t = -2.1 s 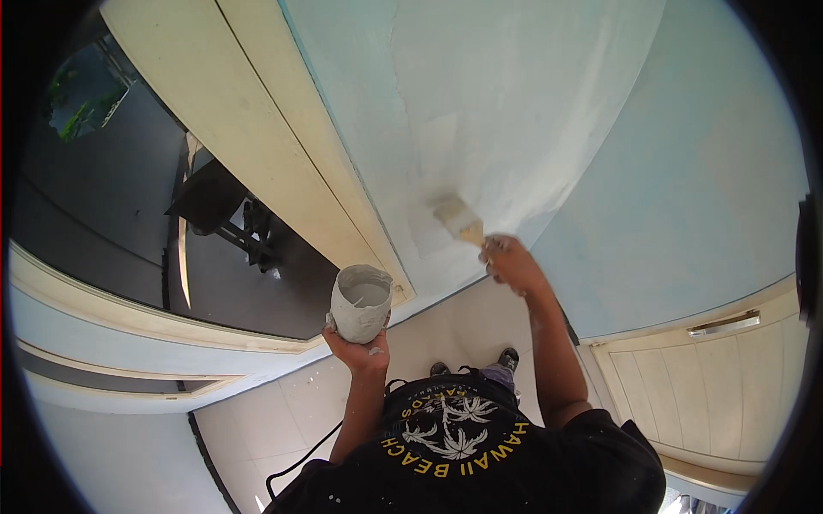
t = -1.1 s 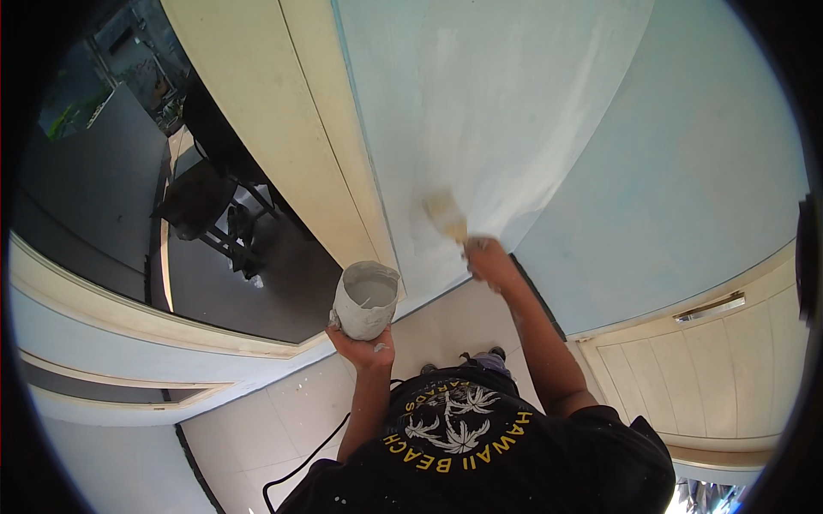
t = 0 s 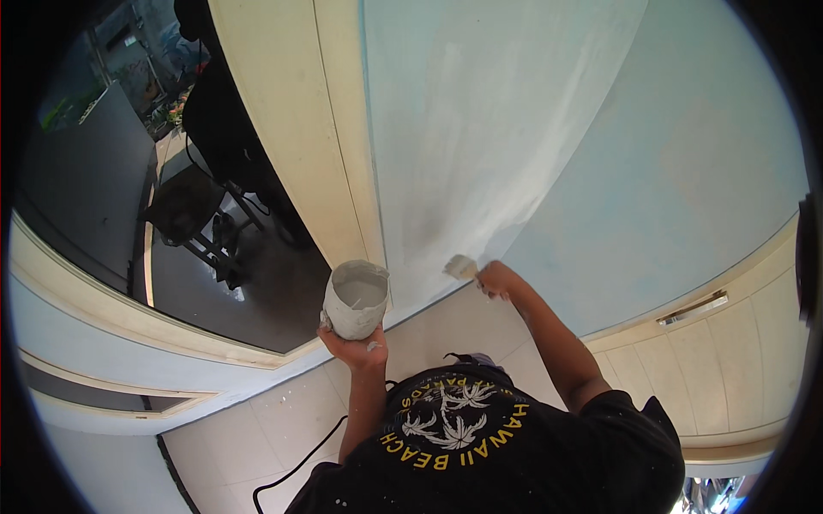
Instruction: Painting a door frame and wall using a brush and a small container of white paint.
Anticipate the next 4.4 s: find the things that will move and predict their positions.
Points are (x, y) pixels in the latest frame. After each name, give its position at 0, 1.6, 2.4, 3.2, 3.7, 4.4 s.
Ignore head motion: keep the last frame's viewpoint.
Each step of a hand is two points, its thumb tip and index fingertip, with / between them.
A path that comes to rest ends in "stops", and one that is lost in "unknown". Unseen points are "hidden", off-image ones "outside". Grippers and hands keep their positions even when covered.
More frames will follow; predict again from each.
small paint-covered container: (355, 299) (357, 303) (362, 304) (356, 259) (330, 249) (369, 262)
wooden-handled paintbrush: (468, 271) (476, 35) (507, 0) (527, 192) outside (290, 42)
left hand: (322, 319)/(332, 290) (321, 325)/(333, 293) (320, 326)/(335, 292) (277, 313)/(318, 238) (233, 312)/(268, 234) (268, 305)/(303, 243)
right hand: (482, 274)/(484, 275) (537, 58)/(529, 55) (507, 59)/(502, 63) (558, 209)/(547, 221) unknown

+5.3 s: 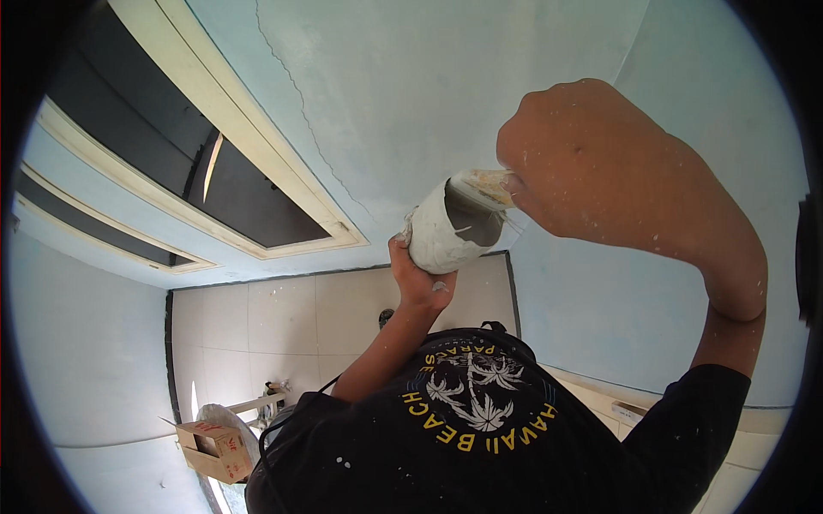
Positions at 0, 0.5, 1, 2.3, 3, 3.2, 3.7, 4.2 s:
small paint-covered container: (453, 226) (456, 234) (448, 245) (432, 243) (381, 250) (383, 246) (436, 295) (421, 313)
wooden-handled paintbrush: (495, 186) (518, 199) (508, 223) (493, 276) (548, 241) (506, 286) (494, 282) (473, 252)
left hand: (399, 230)/(428, 203) (404, 239)/(428, 210) (400, 251)/(423, 224) (394, 252)/(417, 229) (359, 263)/(375, 239) (364, 255)/(382, 232) (424, 282)/(439, 270) (416, 303)/(425, 296)
right hand: (533, 178)/(550, 170) (563, 186)/(584, 185) (549, 213)/(565, 208) (544, 281)/(533, 258) (561, 265)/(552, 257) (513, 300)/(507, 296) (495, 291)/(491, 293) (479, 260)/(479, 262)

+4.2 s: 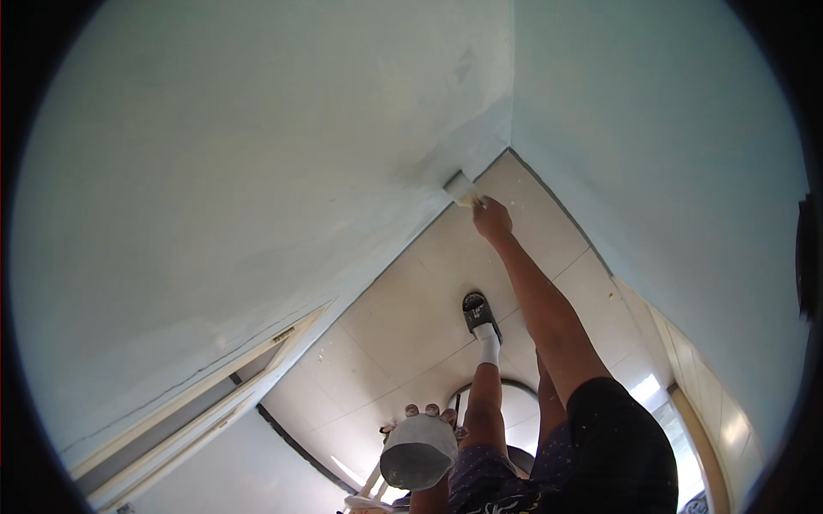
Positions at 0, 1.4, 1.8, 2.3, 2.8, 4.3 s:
small paint-covered container: (419, 452) (406, 420) (408, 416) (401, 415) (395, 414) outside
wooden-handled paintbrush: (468, 194) (478, 188) (413, 175) (431, 190) (470, 190) (687, 460)
left hand: (403, 439)/(414, 408) (381, 399)/(403, 384) (391, 397)/(409, 379) (388, 397)/(402, 379) (385, 393)/(397, 376) outside
right hand: (487, 201)/(490, 201) (485, 198)/(485, 202) (438, 196)/(436, 185) (452, 206)/(452, 198) (478, 196)/(480, 203) (708, 474)/(703, 447)

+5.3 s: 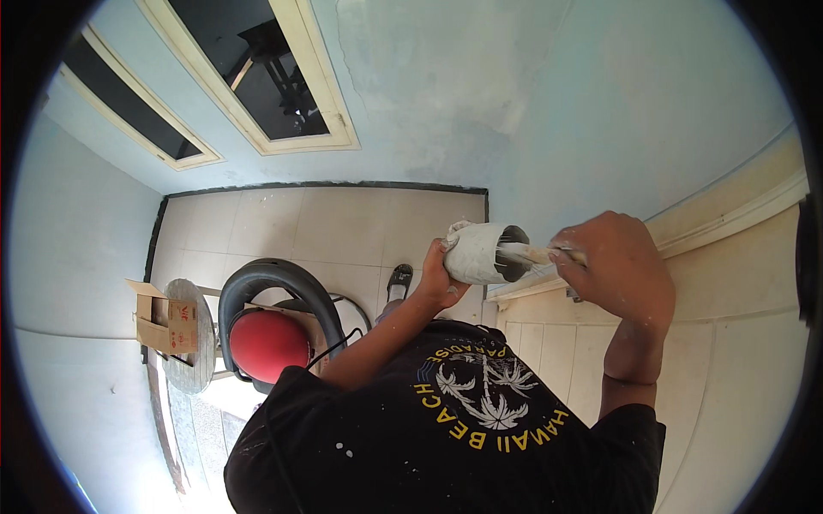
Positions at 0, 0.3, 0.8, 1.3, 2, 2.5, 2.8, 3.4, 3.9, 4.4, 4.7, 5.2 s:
small paint-covered container: (486, 253) (492, 264) (486, 262) (485, 249) (454, 195) (442, 181) (426, 203) (413, 224) (408, 243) (423, 252) (413, 252) (406, 252)
wooden-handled paintbrush: (538, 254) (530, 258) (555, 259) (583, 239) (517, 184) (484, 163) (488, 154) (489, 138) (463, 160) (475, 188) (485, 121) (474, 165)
left hand: (444, 236)/(475, 226) (451, 247)/(482, 236) (447, 245)/(485, 236) (446, 235)/(490, 228) (424, 188)/(456, 181) (419, 176)/(440, 171) (405, 193)/(425, 190) (392, 216)/(412, 210) (395, 238)/(412, 232) (402, 247)/(417, 241) (397, 247)/(412, 241) (392, 245)/(409, 240)
right hand: (564, 255)/(568, 250) (557, 262)/(559, 251) (591, 261)/(589, 255) (629, 254)/(617, 251) (536, 202)/(527, 199) (494, 173)/(489, 174) (489, 163)/(484, 167) (487, 149)/(482, 153) (467, 168)/(464, 171) (470, 188)/(468, 195) (476, 137)/(474, 141) (481, 171)/(476, 178)

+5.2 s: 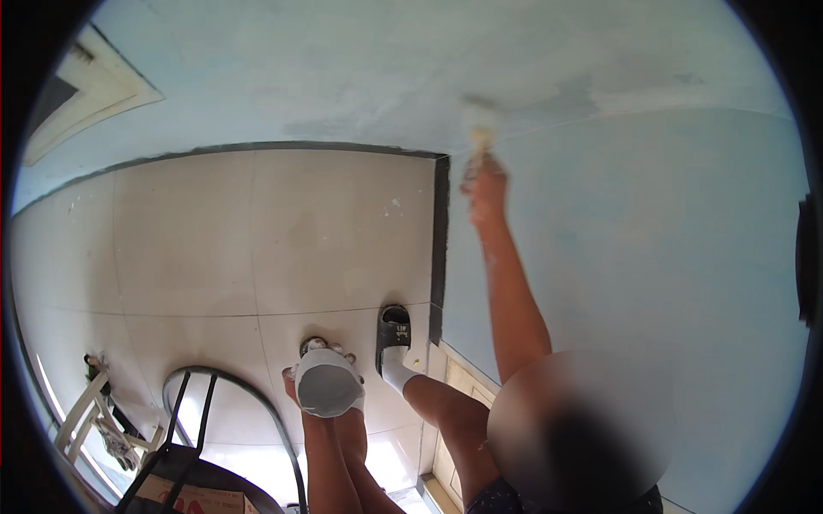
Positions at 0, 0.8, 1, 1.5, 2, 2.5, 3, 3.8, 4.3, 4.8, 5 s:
small paint-covered container: (328, 383) (347, 368) (353, 369) (348, 372) (372, 366) (361, 381) (353, 381) (333, 385) (328, 389) (332, 383) (340, 396)
wooden-handled paintbrush: (481, 132) (576, 147) (655, 136) (552, 146) (498, 153) (459, 141) (551, 74) (467, 89) (450, 119) (411, 135) (386, 223)
left hand: (292, 367)/(326, 345) (306, 353)/(341, 333) (310, 355)/(345, 334) (310, 358)/(343, 334) (330, 352)/(364, 333) (323, 365)/(353, 347) (314, 371)/(340, 346) (296, 372)/(325, 351) (291, 375)/(315, 350) (295, 369)/(321, 347) (301, 386)/(331, 361)
right hand: (496, 152)/(482, 165) (579, 163)/(561, 172) (639, 159)/(621, 157) (560, 158)/(543, 171) (503, 160)/(492, 179) (467, 146)/(457, 162) (550, 111)/(528, 119) (468, 108)/(448, 129) (467, 131)/(454, 154) (416, 149)/(407, 170) (399, 235)/(395, 254)

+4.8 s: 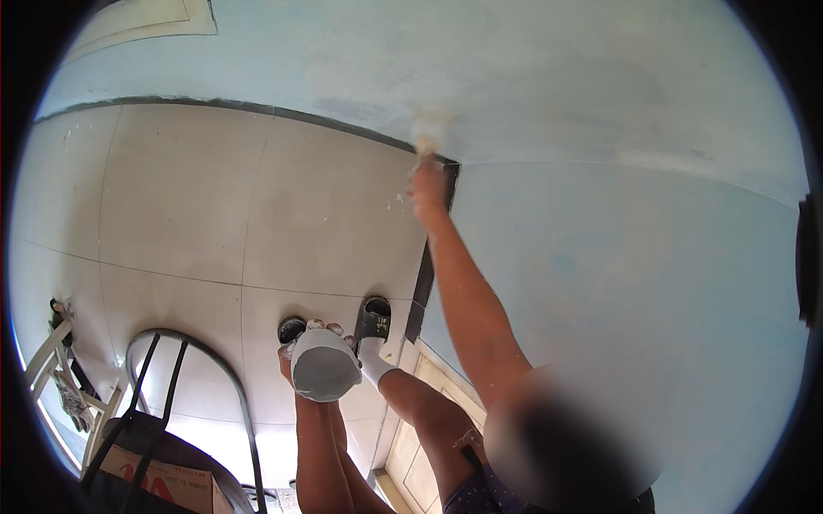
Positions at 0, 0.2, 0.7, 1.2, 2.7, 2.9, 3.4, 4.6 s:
small paint-covered container: (325, 365) (331, 379) (388, 497) hidden outside outside outside outside
wooden-handled paintbrush: (428, 139) (388, 216) (630, 459) hidden hidden hidden hidden hidden
left hand: (287, 348)/(318, 327) (292, 366)/(326, 343) (323, 508)/(383, 466) unknown
right hand: (430, 152)/(417, 170) (399, 230)/(391, 247) (643, 474)/(637, 453) unknown

